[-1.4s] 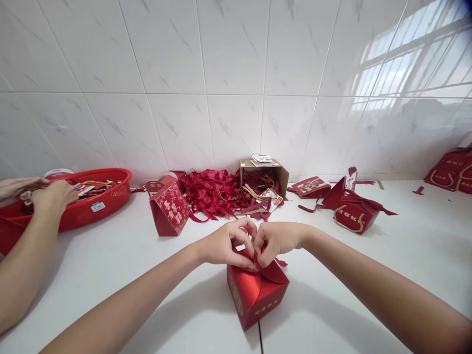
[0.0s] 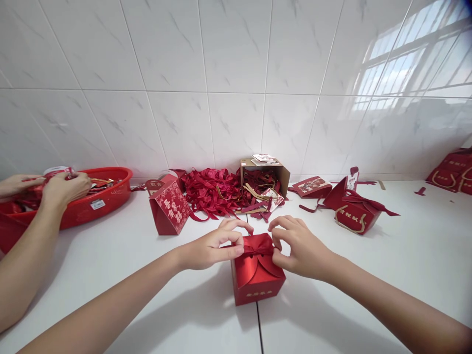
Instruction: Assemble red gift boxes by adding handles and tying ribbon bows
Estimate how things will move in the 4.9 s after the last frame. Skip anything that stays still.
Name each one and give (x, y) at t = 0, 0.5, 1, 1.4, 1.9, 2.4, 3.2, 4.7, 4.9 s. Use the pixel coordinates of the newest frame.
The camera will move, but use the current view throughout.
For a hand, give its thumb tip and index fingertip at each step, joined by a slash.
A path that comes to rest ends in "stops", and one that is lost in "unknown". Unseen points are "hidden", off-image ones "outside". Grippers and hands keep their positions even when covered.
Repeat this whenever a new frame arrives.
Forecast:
red cube gift box with ribbon bow: (257, 273) (260, 270) (264, 277) (269, 273) (264, 273) (254, 269) (262, 258) (354, 195) (354, 195)
gold handle strap: hidden hidden hidden hidden hidden hidden hidden (246, 210) (232, 198)
left hand: (245, 250)/(237, 261) (234, 254)/(229, 253) (243, 266)/(230, 264) (245, 282)/(231, 273) (240, 263)/(249, 261) (237, 242)/(252, 228) (252, 241)/(247, 256) (232, 244)/(228, 249) (231, 248)/(230, 248)
right hand: (278, 250)/(280, 253) (290, 252)/(283, 240) (293, 249)/(300, 259) (298, 255)/(301, 258) (261, 289)/(253, 254) (267, 292)/(251, 277) (273, 294)/(262, 245) (241, 194)/(241, 193) (230, 196)/(232, 192)

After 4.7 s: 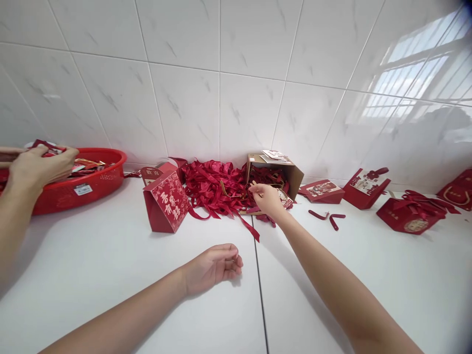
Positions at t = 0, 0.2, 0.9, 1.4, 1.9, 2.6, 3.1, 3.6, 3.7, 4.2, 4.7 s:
red floral triangular gift box: (166, 204) (166, 204) (166, 204) (166, 204) (166, 204) (166, 204) (166, 204) (166, 205) (167, 204) (250, 192) (253, 200)
gold handle strap: (253, 210) (237, 195) (235, 172) (251, 140) (285, 244) (308, 277) (297, 266) (298, 261) (296, 259) (300, 252) (274, 263)
left hand: (239, 253)/(234, 259) (237, 257)/(235, 257) (236, 248)/(233, 247) (248, 181)/(246, 177) (247, 193)/(253, 194) (260, 230)/(295, 226) (252, 196)/(263, 203) (167, 187)/(150, 177) (168, 186)/(151, 172) (240, 170)/(225, 158) (253, 174)/(252, 168)
right hand: (249, 193)/(249, 191) (235, 193)/(237, 189) (237, 178)/(238, 176) (255, 174)/(249, 168) (258, 198)/(252, 185) (276, 231)/(279, 242) (267, 204)/(269, 207) (266, 193)/(262, 197) (268, 189)/(266, 192) (276, 181)/(274, 181) (273, 183)/(266, 182)

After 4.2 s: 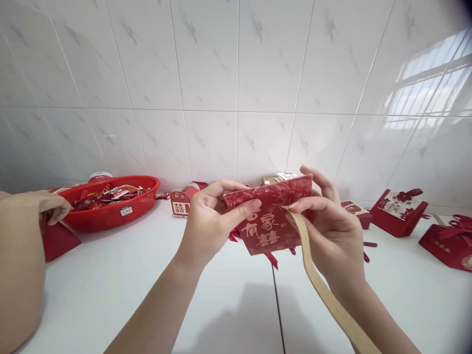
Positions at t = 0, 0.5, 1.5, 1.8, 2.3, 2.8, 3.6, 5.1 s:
red floral triangular gift box: (268, 216) (276, 225) (283, 247) (279, 263) (283, 266) (278, 236) (292, 229) (275, 221)
gold handle strap: (317, 280) (294, 289) (286, 173) (253, 197) (252, 212) (257, 212) (267, 226) (296, 283)
left hand: (261, 202)/(248, 191) (271, 207)/(270, 202) (251, 194)/(242, 175) (242, 197)/(248, 177) (241, 204)/(254, 195) (257, 211)/(268, 203) (265, 227)/(272, 212) (262, 245)/(290, 239)
right hand: (291, 212)/(289, 213) (289, 213)/(282, 213) (273, 207)/(284, 208) (263, 227)/(269, 223) (264, 232)/(271, 228) (270, 229)/(279, 224) (280, 231)/(292, 229) (288, 241)/(295, 253)

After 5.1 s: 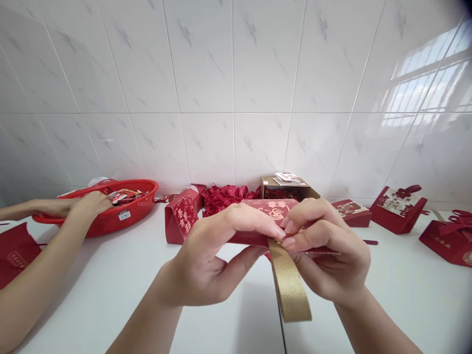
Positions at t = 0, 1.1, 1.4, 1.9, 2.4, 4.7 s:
red floral triangular gift box: (269, 222) (259, 241) (256, 243) (257, 252) (258, 254) (433, 250)
red floral triangular gift box: (181, 216) (181, 216) (181, 216) (181, 216) (181, 216) (241, 206)
gold handle strap: (291, 285) (268, 202) (262, 199) (255, 196) (262, 198) (458, 219)
left hand: (257, 247)/(284, 241) (254, 211)/(256, 199) (255, 208)/(255, 195) (264, 205)/(259, 204) (267, 209)/(261, 210) (230, 189)/(196, 158)
right hand: (283, 242)/(289, 255) (260, 216)/(271, 220) (264, 212)/(270, 202) (261, 217)/(260, 209) (257, 226)/(259, 214) (323, 195)/(348, 153)

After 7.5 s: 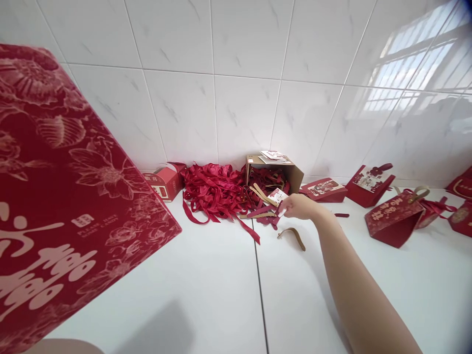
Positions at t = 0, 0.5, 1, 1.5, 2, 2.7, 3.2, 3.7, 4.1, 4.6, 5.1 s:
red floral triangular gift box: hidden hidden hidden (205, 317) (243, 318) (248, 319) (276, 325) (238, 242) (243, 230) (263, 220) (252, 227)
gold handle strap: hidden (260, 213) (276, 230) (396, 335) (394, 331) hidden hidden hidden (264, 281) (297, 277) (187, 175)
right hand: (279, 213)/(280, 212) (266, 211)/(266, 207) (283, 188)/(270, 188) (328, 279)/(351, 334) (329, 274)/(344, 319) (345, 264)/(355, 306) (332, 219)/(341, 224) (370, 195)/(381, 189) (273, 207)/(267, 211) (273, 205)/(300, 168) (250, 200)/(269, 197)

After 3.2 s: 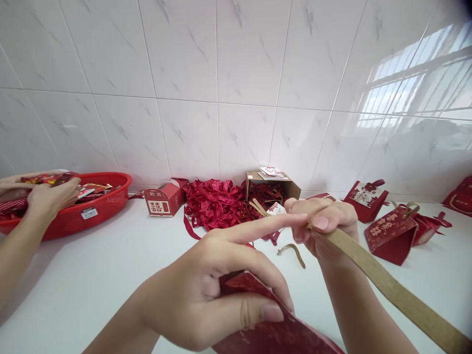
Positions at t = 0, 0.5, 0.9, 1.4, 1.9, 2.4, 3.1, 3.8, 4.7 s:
red floral triangular gift box: (273, 323) (242, 253) (246, 242) (263, 233) (254, 241) (254, 223) (261, 226) (266, 227) (262, 223)
gold handle strap: (391, 287) (408, 259) (264, 287) (291, 283) (199, 195) (223, 241) (231, 228) (235, 229) (235, 263)
left hand: (284, 311)/(296, 317) (243, 206)/(248, 206) (249, 217)/(261, 214) (258, 226)/(272, 220) (230, 198)/(236, 197) (229, 207)/(228, 210) (248, 221)/(254, 217) (250, 223)/(256, 219) (262, 253)/(266, 248)
right hand: (317, 233)/(321, 237) (343, 214)/(349, 209) (271, 223)/(266, 226) (271, 221)/(291, 191) (251, 216)/(268, 214) (259, 238)/(279, 241) (260, 232)/(279, 236) (261, 231)/(283, 235) (267, 240)/(289, 249)

